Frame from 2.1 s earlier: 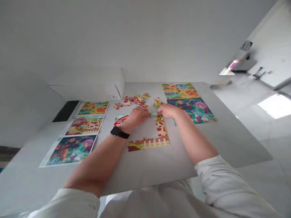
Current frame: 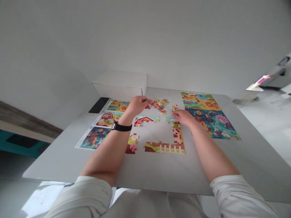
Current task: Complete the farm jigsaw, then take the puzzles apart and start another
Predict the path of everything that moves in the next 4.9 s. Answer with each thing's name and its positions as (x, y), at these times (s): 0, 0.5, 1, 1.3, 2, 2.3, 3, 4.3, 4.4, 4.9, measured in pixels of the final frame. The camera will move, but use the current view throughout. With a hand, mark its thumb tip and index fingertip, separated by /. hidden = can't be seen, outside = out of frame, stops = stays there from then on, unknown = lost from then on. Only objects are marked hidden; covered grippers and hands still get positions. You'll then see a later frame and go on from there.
yellow-green patterned puzzle piece: (175, 108) (175, 108) (175, 109) (175, 110) (176, 104) (169, 108) stops
pink and red patterned puzzle piece: hidden hidden hidden hidden hidden hidden (175, 109) (177, 109) (178, 108) (181, 104)
left hand: (152, 100)/(150, 105) (148, 115)/(152, 113) (150, 114)/(153, 113) stops
right hand: (173, 114)/(173, 117) (177, 115)/(175, 115) (177, 113)/(177, 109) (178, 113)/(177, 108) (177, 105)/(177, 106) (180, 104)/(178, 104) (171, 113)/(173, 109) (176, 114)/(178, 109) (177, 112)/(179, 110) (181, 105)/(181, 104)

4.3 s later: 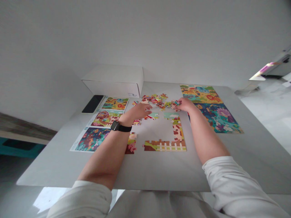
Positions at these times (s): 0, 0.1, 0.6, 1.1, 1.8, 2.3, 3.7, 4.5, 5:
brown and pink edge puzzle piece: hidden hidden hidden hidden hidden hidden (164, 119) (154, 136) (149, 142)
pink and red patterned puzzle piece: (176, 104) (178, 102) (180, 99) hidden hidden hidden hidden hidden hidden
left hand: (150, 111)/(152, 109) (150, 111)/(152, 109) (149, 111)/(151, 108) (143, 107)/(145, 102) (144, 108)/(146, 106) (145, 109)/(147, 105) (159, 111)/(156, 107) (150, 130)/(148, 123) (133, 140)/(134, 133)
right hand: (175, 109)/(177, 104) (177, 107)/(179, 105) (180, 100)/(181, 99) (164, 104)/(163, 99) (164, 101)/(162, 96) (169, 99)/(168, 95) (166, 121)/(161, 108) (159, 138)/(154, 130) (154, 145)/(147, 142)

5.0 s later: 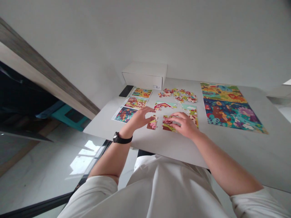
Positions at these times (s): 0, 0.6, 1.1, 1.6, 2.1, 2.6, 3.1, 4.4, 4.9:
brown and pink edge puzzle piece: (167, 121) (157, 127) stops
left hand: (155, 118)/(156, 113) (152, 128)/(155, 122) (152, 127)/(155, 121) (151, 125)/(158, 125) (151, 125)/(157, 125) (151, 126)/(158, 125) (151, 125)/(158, 125) (164, 106)/(165, 106) (162, 106)/(164, 106)
right hand: (171, 124)/(166, 121) (162, 130)/(159, 127) (162, 130)/(159, 127) (162, 128)/(160, 125) (164, 130)/(161, 129) (170, 125)/(166, 123) (198, 130)/(194, 126) (187, 106)/(184, 102) (182, 111)/(181, 110)

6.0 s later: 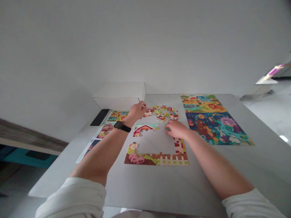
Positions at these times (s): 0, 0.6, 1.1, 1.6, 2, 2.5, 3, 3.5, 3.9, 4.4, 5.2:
pale green and yellow edge puzzle piece: hidden hidden hidden hidden hidden hidden hidden hidden (157, 110) (156, 107) (163, 118)
left hand: (145, 108)/(146, 107) (144, 114)/(145, 111) (150, 113)/(148, 108) (153, 113)/(153, 105) (151, 114)/(151, 109) (154, 111)/(153, 106) (156, 111)/(157, 104) (151, 110)/(151, 105) (154, 110)/(158, 108) (154, 106)/(156, 104) (159, 118)/(159, 115)
right hand: (166, 132)/(165, 130) (166, 132)/(165, 130) (166, 133)/(165, 130) (166, 134)/(165, 130) (165, 134)/(165, 130) (165, 134)/(165, 129) (165, 134)/(165, 129) (165, 134)/(164, 129) (168, 125)/(166, 122) (174, 115)/(172, 115) (166, 118)/(166, 116)

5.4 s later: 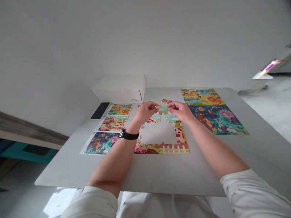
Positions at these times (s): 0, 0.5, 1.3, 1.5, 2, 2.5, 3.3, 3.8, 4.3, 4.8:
pale green and yellow edge puzzle piece: (163, 110) (162, 109) (157, 116) (158, 116) (160, 117) (161, 117) (162, 119) (162, 118) (162, 118) (159, 119)
red barn puzzle section: (151, 121) (151, 121) (151, 121) (151, 121) (151, 121) (151, 121) (137, 123) (137, 123) (137, 122) (144, 121)
left hand: (158, 110)/(158, 107) (158, 111)/(156, 107) (153, 111)/(154, 110) (154, 114)/(155, 113) (156, 118)/(157, 116) (157, 118)/(157, 116) (156, 118)/(155, 117) (156, 118)/(155, 116) (156, 118)/(155, 117) (137, 113)/(137, 109)
right hand: (167, 110)/(167, 108) (167, 112)/(164, 106) (167, 118)/(163, 116) (166, 120)/(163, 118) (165, 121)/(162, 120) (165, 121)/(162, 120) (172, 117)/(167, 119) (171, 118)/(165, 120) (171, 118)/(166, 120) (174, 118)/(171, 116)

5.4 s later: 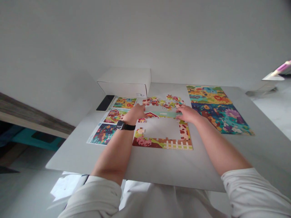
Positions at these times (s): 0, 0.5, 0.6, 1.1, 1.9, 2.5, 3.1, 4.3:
left hand: (146, 118)/(144, 111) (143, 122)/(145, 111) (141, 123)/(145, 111) (140, 121)/(146, 111) (143, 98)/(146, 101) (137, 99)/(138, 100) (134, 102)/(135, 103) (136, 102)/(136, 104)
right hand: (177, 117)/(176, 113) (177, 117)/(176, 114) (177, 117)/(176, 113) (177, 117)/(176, 113) (193, 92)/(193, 102) (190, 101)/(188, 100) (182, 100)/(182, 99) (159, 102)/(158, 99)

